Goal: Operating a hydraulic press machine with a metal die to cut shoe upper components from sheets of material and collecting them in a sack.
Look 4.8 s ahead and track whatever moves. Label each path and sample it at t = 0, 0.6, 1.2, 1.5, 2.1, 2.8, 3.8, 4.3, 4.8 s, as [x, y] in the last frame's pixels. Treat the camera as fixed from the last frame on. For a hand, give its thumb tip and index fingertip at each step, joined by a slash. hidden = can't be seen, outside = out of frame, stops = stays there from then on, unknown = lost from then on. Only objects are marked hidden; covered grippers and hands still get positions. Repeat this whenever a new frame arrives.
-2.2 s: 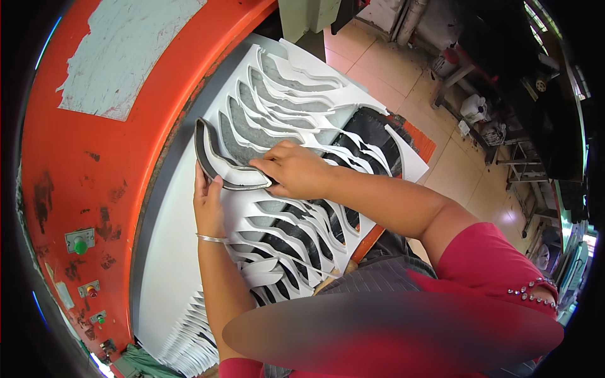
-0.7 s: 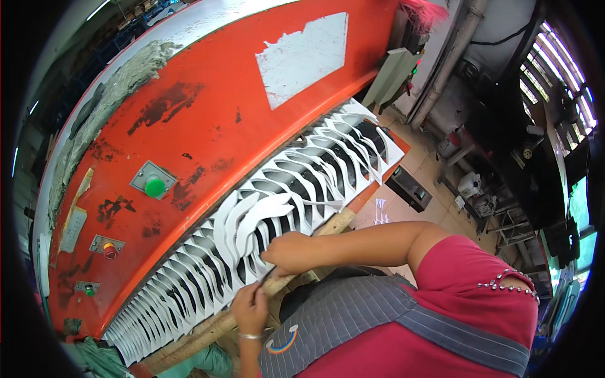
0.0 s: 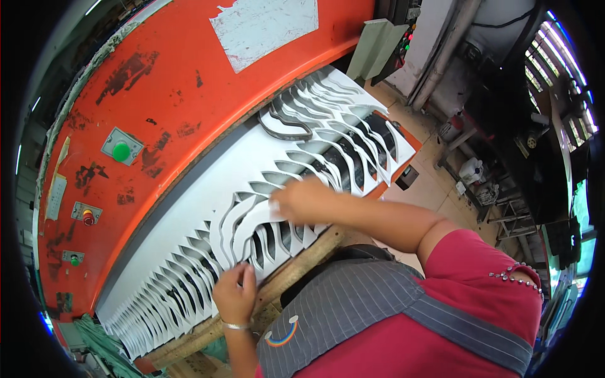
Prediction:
curved metal cutting die: [280, 128] [272, 168] [291, 258] [319, 150] [272, 156] [278, 154] [306, 169] [306, 169] [308, 198]
sliding press table with wooden handle: [265, 232] [265, 232] [265, 232] [265, 232] [265, 232] [265, 232] [265, 232] [270, 261] [285, 274]
curved white cut pieces: [279, 125] [277, 172] [275, 263] [262, 256] [282, 306] stops
left hand: [251, 271]/[243, 267] [282, 245]/[259, 214] [302, 269]/[246, 238] [262, 256]/[241, 234] [266, 155]/[248, 142] [270, 153]/[253, 139] [169, 340]/[172, 337] [290, 322]/[279, 318] [281, 334]/[279, 328]
right hand: [278, 215]/[278, 203] [305, 169]/[290, 177] [304, 258]/[297, 250] [336, 167]/[321, 161] [308, 180]/[301, 155] [309, 181]/[305, 156] [245, 312]/[240, 293] [319, 295]/[315, 290] [326, 216]/[333, 190]

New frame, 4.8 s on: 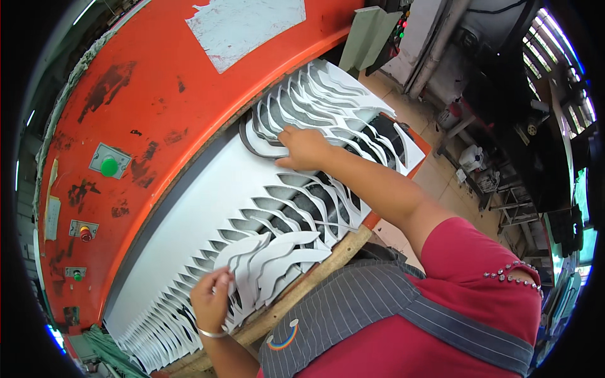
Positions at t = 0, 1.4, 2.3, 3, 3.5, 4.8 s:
curved metal cutting die: [257, 145] [252, 173] hidden [240, 148] [231, 228] [237, 154]
sliding press table with wooden handle: [265, 236] [265, 236] [247, 233] [261, 238] stops
curved white cut pieces: [260, 142] [253, 172] hidden [241, 149] [233, 241] [234, 251]
left hand: [224, 277]/[226, 272] [108, 289]/[102, 294] [271, 307]/[262, 302] [260, 262]/[261, 255] [233, 245]/[198, 213] [229, 206]/[207, 180]
right hand: [278, 165]/[287, 143] [195, 239]/[176, 208] [296, 287]/[292, 280] [248, 176]/[249, 157] [256, 221]/[247, 222] [254, 176]/[244, 162]

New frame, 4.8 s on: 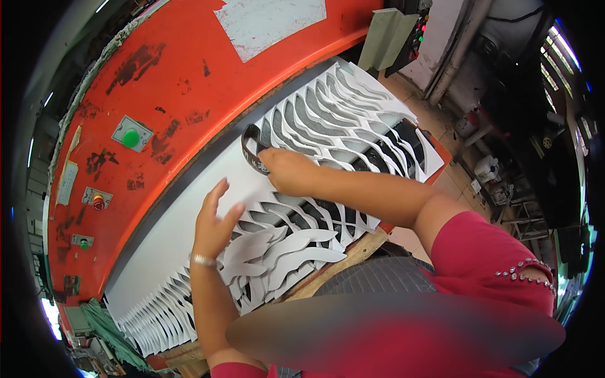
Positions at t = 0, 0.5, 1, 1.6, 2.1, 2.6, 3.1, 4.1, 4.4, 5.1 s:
curved metal cutting die: [254, 153] [253, 165] [251, 164] [263, 168] [270, 177] [278, 188] [287, 201] [271, 230] [272, 223] hidden
sliding press table with wooden handle: [274, 232] [274, 232] [274, 232] [274, 232] [274, 232] [255, 240] [274, 253] [290, 270] stops
curved white cut pieces: hidden hidden hidden hidden hidden hidden [287, 201] [271, 230] [272, 224] hidden
left hand: [246, 211]/[221, 181] [248, 166]/[238, 148] [244, 163]/[233, 148] [207, 189]/[205, 180] [91, 303]/[93, 327] [261, 325]/[258, 322] [281, 339]/[277, 337] [263, 225]/[248, 201] [264, 218]/[246, 194] [126, 358]/[127, 347]
right hand: [273, 179]/[262, 162] [289, 194]/[283, 166] [285, 192]/[279, 167] [286, 192]/[278, 161] [158, 238]/[166, 212] [310, 296]/[307, 288] [299, 255]/[302, 227] [310, 247]/[299, 223] [310, 241]/[299, 218] [218, 328]/[209, 302]

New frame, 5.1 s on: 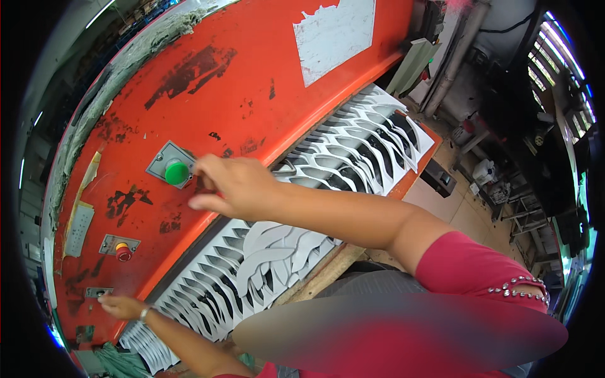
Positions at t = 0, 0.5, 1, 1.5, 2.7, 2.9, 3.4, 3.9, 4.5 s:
curved metal cutting die: hidden hidden [289, 172] [286, 183] [428, 118] [466, 49] outside [311, 226] [287, 220]
sliding press table with wooden handle: [279, 246] [270, 246] [280, 242] [344, 247] stops
curved white cut pieces: hidden hidden hidden [293, 185] [287, 275] [315, 276] [334, 284] [316, 299] [316, 299]
frayed pink sack: [470, 1] [470, 1] [470, 1] [470, 1] [470, 1] [470, 1] outside hidden hidden
left hand: [101, 294]/[107, 287] [278, 304]/[276, 304] [305, 302]/[297, 302] [307, 290]/[308, 282] [287, 279]/[275, 271] [309, 291]/[292, 274] [333, 303]/[318, 287] [289, 271]/[274, 258] [275, 224]/[264, 202]
right hand: [203, 203]/[204, 170] [316, 289]/[313, 274] [328, 282]/[325, 271] [293, 218]/[294, 199] [442, 130]/[434, 131] [472, 61]/[479, 66] outside [336, 245]/[321, 233] [326, 244]/[318, 220]

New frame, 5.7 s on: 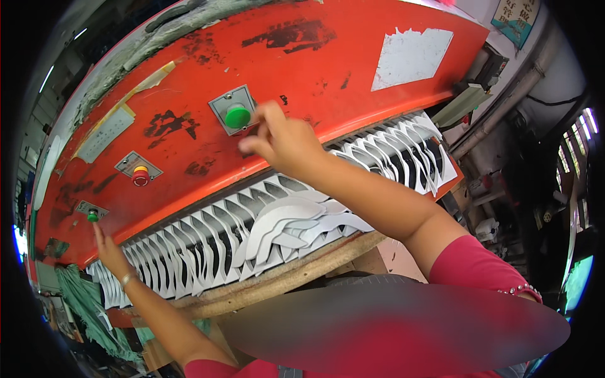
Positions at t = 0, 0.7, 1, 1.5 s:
curved metal cutting die: hidden [306, 158] [306, 178] [289, 193]
sliding press table with wooden handle: [265, 232] [284, 237] [291, 254] [291, 254]
left hand: [107, 235]/[94, 223] [294, 290]/[283, 282] [302, 322]/[296, 312] [288, 192]/[267, 173]
right hand: [244, 148]/[260, 124] [337, 274]/[332, 260] [315, 197]/[326, 176] [311, 232]/[310, 203]

